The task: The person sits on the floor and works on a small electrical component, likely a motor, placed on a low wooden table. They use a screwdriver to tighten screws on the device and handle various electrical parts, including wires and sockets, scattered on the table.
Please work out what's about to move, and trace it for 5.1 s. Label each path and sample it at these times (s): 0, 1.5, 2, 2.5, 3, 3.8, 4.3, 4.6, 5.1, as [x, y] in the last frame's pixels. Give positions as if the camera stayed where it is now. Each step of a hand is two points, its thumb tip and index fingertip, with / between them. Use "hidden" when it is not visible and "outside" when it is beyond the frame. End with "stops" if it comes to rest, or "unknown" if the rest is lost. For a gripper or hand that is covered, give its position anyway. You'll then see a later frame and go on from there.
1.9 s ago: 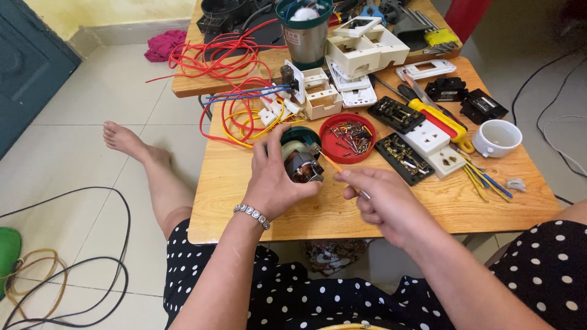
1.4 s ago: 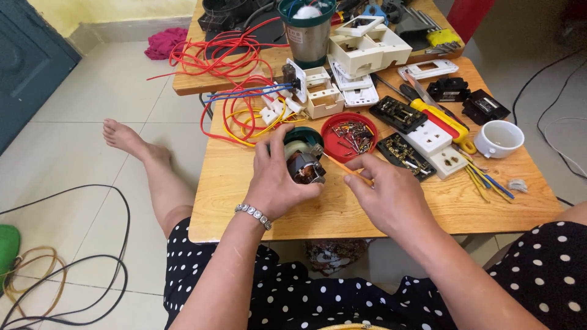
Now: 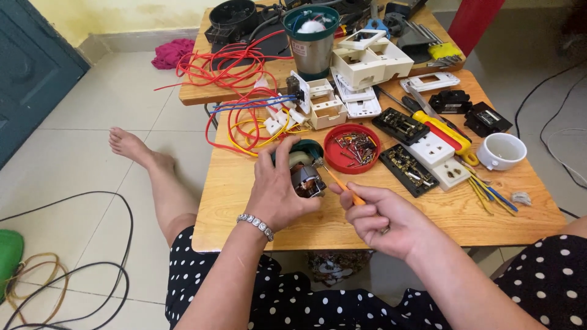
orange screwdriver: [348, 191] [351, 182] [347, 176] [347, 174] [348, 183] [349, 183] [344, 179] stops
left hand: [316, 198]/[296, 133] [331, 188]/[300, 125] [329, 189]/[300, 126] [328, 190]/[303, 126] [325, 193]/[301, 129] [327, 192]/[301, 128] [327, 194]/[299, 129] [325, 196]/[302, 134] [322, 197]/[304, 134]
right hand: [351, 187]/[339, 187] [351, 175]/[349, 184] [353, 180]/[347, 178] [360, 183]/[349, 177] [349, 197]/[344, 179] [356, 180]/[341, 180] [345, 192]/[343, 177] stops

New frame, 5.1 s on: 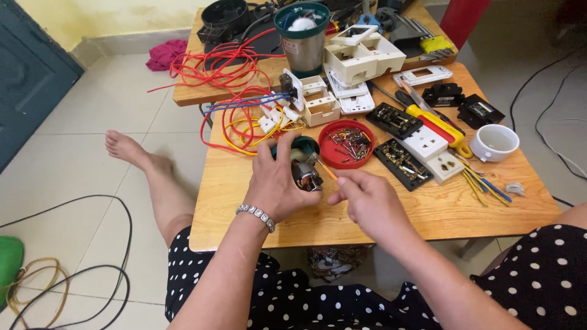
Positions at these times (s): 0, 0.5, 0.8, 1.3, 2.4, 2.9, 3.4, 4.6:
orange screwdriver: [334, 177] [336, 177] [336, 177] [338, 181] [337, 177] [332, 175] [344, 187] [333, 177]
right hand: [341, 184]/[335, 176] [331, 189]/[339, 177] [339, 188]/[335, 177] [333, 196]/[336, 178] [340, 188]/[337, 178] [331, 182]/[333, 181] [338, 179]/[329, 180] [335, 189]/[322, 170]

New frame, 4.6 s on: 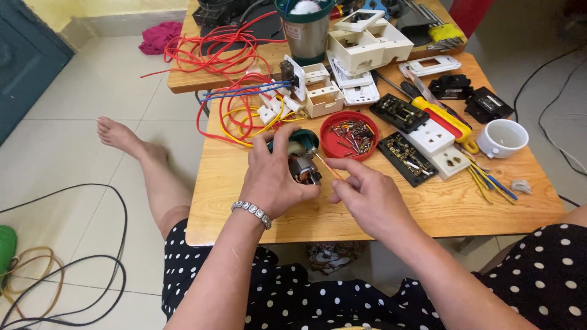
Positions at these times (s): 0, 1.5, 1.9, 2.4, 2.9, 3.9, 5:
electric motor on green round base: [303, 159] [324, 184] stops
orange screwdriver: [336, 174] [371, 158] [361, 168] [354, 176] stops
left hand: [313, 189]/[295, 126] [301, 163]/[298, 159] [298, 177]/[308, 149] [302, 175]/[315, 149] [303, 174]/[314, 148] [343, 212]/[316, 150] [343, 209]/[315, 151]
right hand: [337, 187]/[324, 167] [356, 170]/[353, 160] [350, 185]/[350, 168] [334, 190]/[345, 166] [337, 188]/[345, 165] [345, 193]/[348, 165] [344, 194]/[346, 167]

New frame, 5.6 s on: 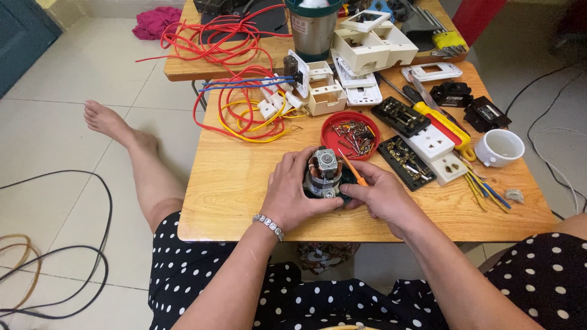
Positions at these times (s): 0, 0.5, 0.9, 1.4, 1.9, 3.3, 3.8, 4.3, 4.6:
electric motor on green round base: [325, 176] [324, 176] [325, 176] [318, 171] [313, 168] [307, 166] stops
orange screwdriver: [355, 172] [355, 173] [356, 172] [356, 173] [348, 166] [345, 178] stops
left hand: [343, 204]/[318, 146] [344, 209]/[311, 151] [342, 206]/[313, 153] [318, 199]/[304, 151] [330, 188]/[298, 144] [327, 188]/[292, 139] [329, 183]/[288, 133] [324, 181]/[289, 135] [321, 178]/[289, 135]
right hand: [344, 191]/[346, 165] [344, 191]/[347, 165] [345, 191]/[348, 164] [349, 188]/[348, 173] [342, 181]/[342, 167] [344, 196]/[339, 193] stops

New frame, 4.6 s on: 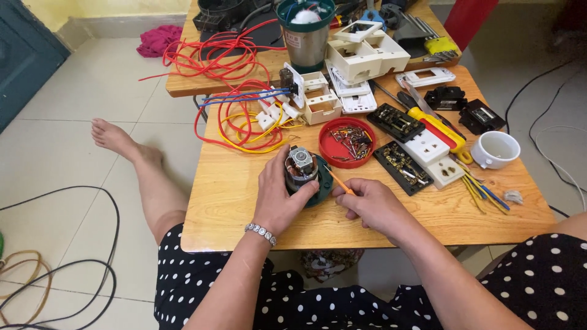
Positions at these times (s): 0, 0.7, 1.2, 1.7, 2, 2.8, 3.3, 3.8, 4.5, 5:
electric motor on green round base: [304, 174] [304, 174] [304, 175] [304, 174] [305, 173] [303, 180] [303, 180] [304, 179] [304, 179] [275, 175]
orange screwdriver: [342, 183] [342, 188] [342, 188] [342, 185] [341, 184] [341, 186] [341, 184] [342, 184] [341, 182] [324, 193]
left hand: [319, 185]/[287, 144] [318, 186]/[288, 143] [321, 188]/[290, 145] [324, 187]/[291, 150] [327, 188]/[283, 146] [277, 177]/[283, 155] [282, 180]/[285, 159] [282, 179]/[281, 157] [329, 202]/[268, 149] [294, 198]/[249, 144]
right hand: [343, 203]/[337, 198] [343, 208]/[338, 203] [343, 207]/[338, 202] [343, 205]/[338, 200] [342, 204]/[338, 200] [341, 205]/[338, 199] [342, 205]/[339, 199] [342, 203]/[338, 197] [337, 197]/[337, 178] [324, 209]/[321, 195]

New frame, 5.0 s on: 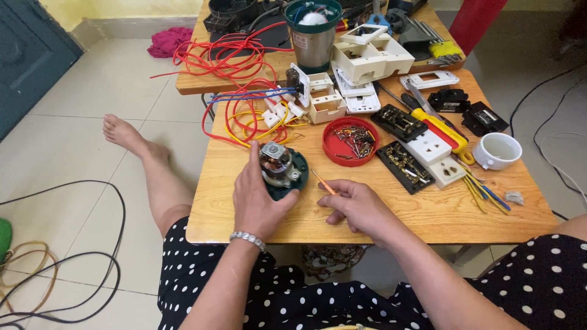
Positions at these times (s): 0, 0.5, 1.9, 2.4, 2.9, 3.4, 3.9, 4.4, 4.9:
electric motor on green round base: [280, 169] [273, 166] [259, 157] [224, 161] [249, 158] stops
orange screwdriver: [327, 187] [338, 179] [346, 172] [344, 170] [349, 169] [387, 154] [378, 161] [372, 148] [374, 149]
red round dish of screws: [350, 141] [350, 141] [350, 141] [350, 141] [350, 141] [350, 141] [338, 145] [341, 138] [342, 132]
left hand: [298, 191]/[255, 138] [297, 180]/[244, 135] [274, 176]/[242, 145] [241, 176]/[206, 154] [262, 175]/[229, 147] [346, 186]/[350, 159] [343, 170]/[338, 166] [343, 170]/[346, 159] [355, 171]/[358, 158]
right hand: [327, 202]/[324, 189] [339, 195]/[339, 178] [349, 183]/[349, 172] [347, 181]/[348, 171] [351, 181]/[354, 169] [385, 173]/[395, 151] [377, 170]/[375, 156] [376, 163]/[375, 154] [402, 147]/[400, 145]

